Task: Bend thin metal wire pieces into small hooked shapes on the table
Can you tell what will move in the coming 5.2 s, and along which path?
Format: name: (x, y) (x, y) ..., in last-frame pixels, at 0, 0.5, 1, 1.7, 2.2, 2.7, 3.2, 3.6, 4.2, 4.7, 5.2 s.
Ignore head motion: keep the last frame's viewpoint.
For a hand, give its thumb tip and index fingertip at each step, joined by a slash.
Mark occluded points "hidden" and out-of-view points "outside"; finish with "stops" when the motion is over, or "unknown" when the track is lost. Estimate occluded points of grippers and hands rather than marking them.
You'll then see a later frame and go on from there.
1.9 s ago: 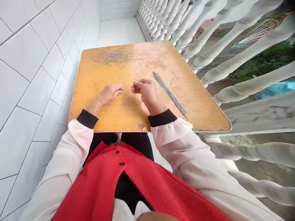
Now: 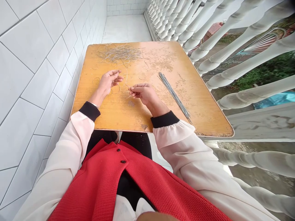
thin metal wire: (121, 87) (122, 88) (127, 87) (129, 86) (128, 84) (121, 85) (124, 85) (126, 85) (121, 84) (123, 82) (122, 79)
left hand: (118, 72)/(120, 72) (122, 70)/(122, 76) (126, 84)/(127, 87) (129, 87)/(128, 91) (126, 80)/(127, 85) (111, 68)/(114, 73) (116, 74)/(118, 79) (120, 85)/(123, 85) (128, 98)/(134, 97) (124, 91)/(130, 90) (126, 92)/(129, 94)
right hand: (129, 90)/(130, 91) (130, 90)/(130, 91) (129, 88)/(130, 90) (130, 81)/(131, 86) (138, 75)/(137, 80) (136, 77)/(138, 78) (135, 79)/(136, 76) (145, 79)/(142, 75) (135, 82)/(131, 79) (139, 81)/(135, 80) (146, 86)/(143, 86)

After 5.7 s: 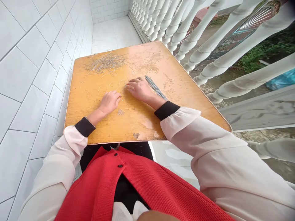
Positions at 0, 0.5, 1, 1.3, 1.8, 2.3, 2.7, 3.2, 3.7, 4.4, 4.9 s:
thin metal wire: (112, 90) (111, 93) (109, 96) (107, 98) stops
thin metal wire: hidden hidden hidden hidden hidden hidden (118, 76) (116, 79) (107, 79) (116, 82) (114, 91)
left hand: (117, 98)/(120, 98) (116, 97)/(115, 90) (106, 98)/(105, 91) (106, 93)/(107, 88) (111, 84)/(113, 84) (110, 85)/(113, 86) (107, 78)/(109, 78) (107, 81)/(107, 76) (93, 63)/(100, 72) (94, 78)/(99, 84) (96, 79)/(102, 84)
right hand: (128, 88)/(124, 86) (118, 95)/(119, 85) (107, 97)/(109, 89) (115, 88)/(114, 87) (114, 93)/(114, 86) (113, 94)/(113, 86) (130, 79)/(133, 80) (124, 79)/(125, 81) (121, 77)/(121, 80) (135, 75)/(136, 76) (118, 93)/(118, 94)

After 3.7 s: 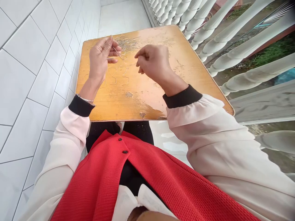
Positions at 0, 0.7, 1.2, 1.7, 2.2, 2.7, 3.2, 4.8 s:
thin metal wire: (121, 57) (127, 65) (124, 74) (123, 69) (124, 68) (124, 76) (121, 76) (123, 82)
left hand: (109, 36)/(116, 47) (105, 59)/(110, 66) (107, 60)/(113, 66) (107, 61)/(112, 66) (104, 59)/(109, 66) (117, 64)/(121, 71) (115, 67)/(115, 71) (119, 81)/(118, 85)
right hand: (134, 56)/(134, 60) (147, 58)/(148, 60) (128, 75)/(128, 77) (132, 69)/(131, 74) (138, 69)/(134, 76) (125, 77)/(122, 80) (126, 79)/(124, 81) (127, 80)/(125, 85)

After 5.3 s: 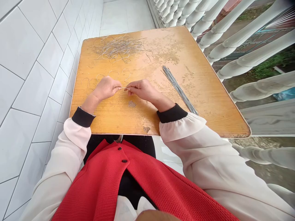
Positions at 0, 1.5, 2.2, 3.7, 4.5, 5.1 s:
thin metal wire: (124, 88) (125, 86) (127, 86) (126, 81) (126, 86) (126, 85)
left hand: (121, 88)/(120, 91) (118, 86)/(121, 89) (125, 86)/(125, 91) (115, 82)/(117, 86) (120, 88)/(121, 89) (119, 87)/(122, 89)
right hand: (126, 88)/(125, 93) (128, 88)/(128, 90) (128, 88)/(125, 91) (136, 84)/(133, 76) (132, 86)/(127, 88) (129, 84)/(125, 88)

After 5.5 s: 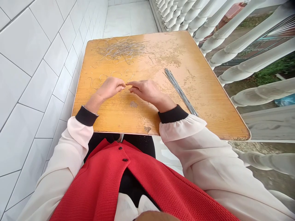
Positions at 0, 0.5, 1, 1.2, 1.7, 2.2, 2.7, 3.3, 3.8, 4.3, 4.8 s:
thin metal wire: (127, 85) (128, 87) (128, 81) (128, 78) (132, 72) (132, 73) (133, 79) (133, 79) (132, 79) (132, 79) (130, 81)
left hand: (121, 88)/(124, 89) (124, 88)/(125, 90) (119, 81)/(121, 84) (120, 81)/(121, 84) (125, 67)/(128, 71) (126, 71)/(128, 74) (122, 70)/(123, 74) (124, 71)/(124, 72) (127, 81)/(128, 82) (130, 82)/(130, 83) (127, 83)/(127, 86)
right hand: (130, 88)/(125, 87) (131, 86)/(127, 89) (133, 81)/(130, 85) (133, 79)/(130, 83) (135, 69)/(132, 76) (134, 73)/(131, 75) (133, 81)/(132, 84) (134, 78)/(134, 81) (133, 77)/(131, 78) (134, 75)/(131, 79) (132, 80)/(127, 83)

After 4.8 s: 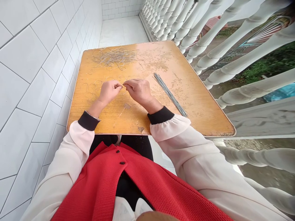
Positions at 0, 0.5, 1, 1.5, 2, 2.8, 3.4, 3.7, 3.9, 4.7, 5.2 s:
thin metal wire: (123, 85) (122, 85) (122, 84) (123, 87) (122, 89) (115, 91) (114, 92) (114, 94) (114, 93) (122, 86) (121, 87)
left hand: (121, 88)/(121, 90) (119, 86)/(120, 89) (115, 83)/(117, 86) (112, 73)/(114, 80) (124, 85)/(124, 85) (115, 80)/(116, 81) (114, 80)/(115, 81) (115, 83)/(117, 84) (114, 84)/(116, 85) (118, 89)/(120, 87) (118, 89)/(120, 88)
right hand: (125, 85)/(121, 88) (124, 85)/(121, 87) (124, 86)/(122, 82) (122, 86)/(123, 87) (118, 89)/(120, 93) (114, 95)/(115, 97) (115, 95)/(116, 98) (114, 96)/(114, 99) (115, 96)/(114, 99) (124, 87)/(123, 89) (124, 87)/(124, 91)

